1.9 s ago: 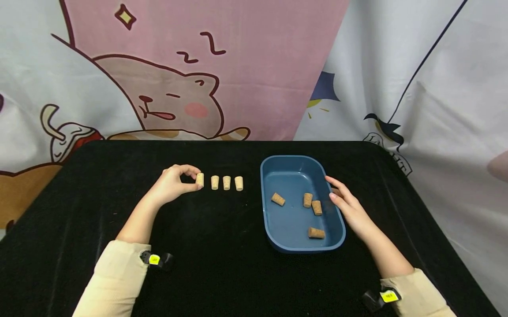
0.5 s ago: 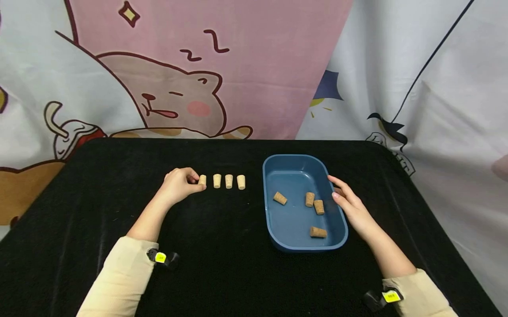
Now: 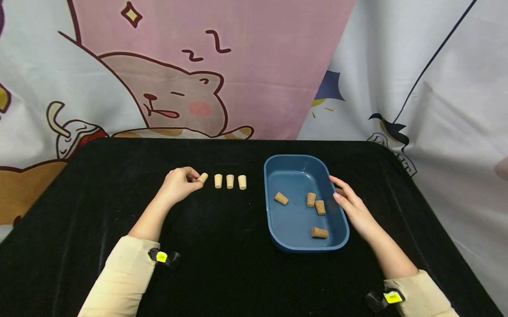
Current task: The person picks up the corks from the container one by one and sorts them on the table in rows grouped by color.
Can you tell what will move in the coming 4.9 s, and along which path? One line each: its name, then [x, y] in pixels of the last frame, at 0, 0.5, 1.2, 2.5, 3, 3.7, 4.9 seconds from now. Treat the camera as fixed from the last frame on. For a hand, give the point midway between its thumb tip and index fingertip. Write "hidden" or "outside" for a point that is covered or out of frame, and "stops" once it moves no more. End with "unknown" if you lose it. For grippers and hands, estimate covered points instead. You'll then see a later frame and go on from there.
left hand: [205, 181] [201, 175] [205, 170] [212, 179] [212, 172] [261, 174] [289, 196]

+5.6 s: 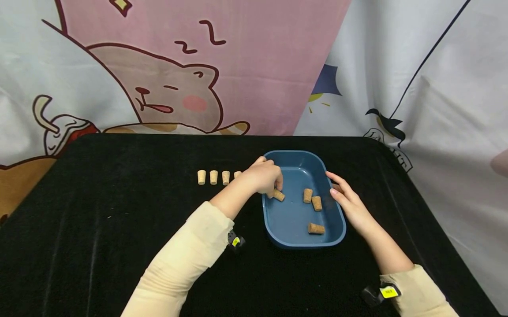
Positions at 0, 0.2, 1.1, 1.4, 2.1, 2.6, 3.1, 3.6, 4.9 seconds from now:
brown cork: [279, 195] [278, 195] [282, 188] [283, 185] [273, 173] [254, 172] [243, 180] [241, 188] [238, 195]
left hand: [282, 194] [281, 195] [285, 189] [286, 185] [275, 175] [256, 174] [245, 179] [245, 186] [243, 191]

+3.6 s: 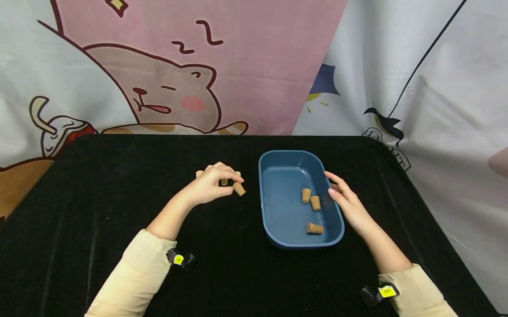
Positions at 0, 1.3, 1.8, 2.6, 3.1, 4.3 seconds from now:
left hand: [243, 186] [242, 192] [243, 191] [250, 185] [287, 199] [321, 230]

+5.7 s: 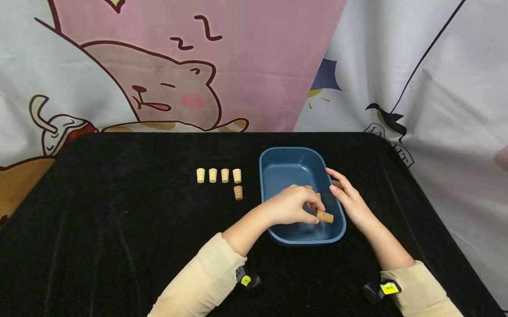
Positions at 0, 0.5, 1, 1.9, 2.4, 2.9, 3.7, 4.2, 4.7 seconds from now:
brown cork: [325, 217] [315, 200] [287, 187] [238, 176] [227, 187] [224, 192] stops
left hand: [327, 218] [318, 200] [292, 183] [242, 171] [233, 182] [231, 187] [232, 190] [231, 188] [255, 177]

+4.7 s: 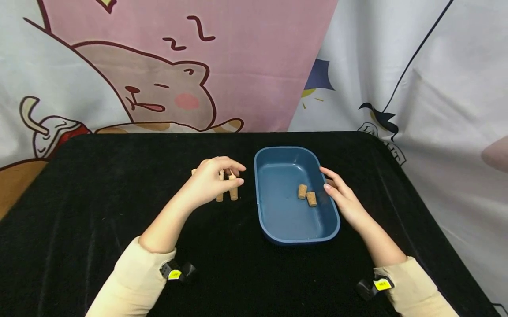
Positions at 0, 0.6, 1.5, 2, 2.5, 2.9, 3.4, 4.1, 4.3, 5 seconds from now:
brown cork: [302, 191] [302, 191] [302, 191] [302, 191] [303, 190] [300, 184] [299, 167] [253, 172] [242, 175] [211, 187]
left hand: [249, 177] [290, 181] [311, 183] [309, 188] [310, 193] [309, 188] [307, 169] [261, 174] [248, 176] [216, 187]

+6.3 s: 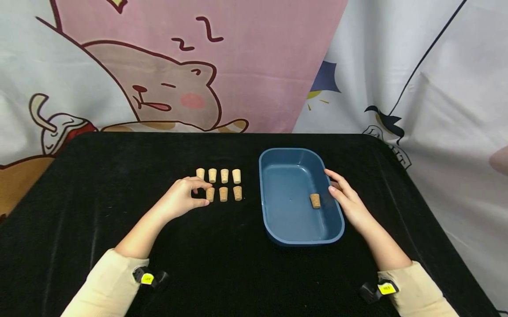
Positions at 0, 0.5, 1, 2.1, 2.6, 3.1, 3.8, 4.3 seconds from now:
left hand: [216, 194] [217, 189] [253, 183] [323, 192] [327, 194] [327, 202] [325, 204] [325, 195]

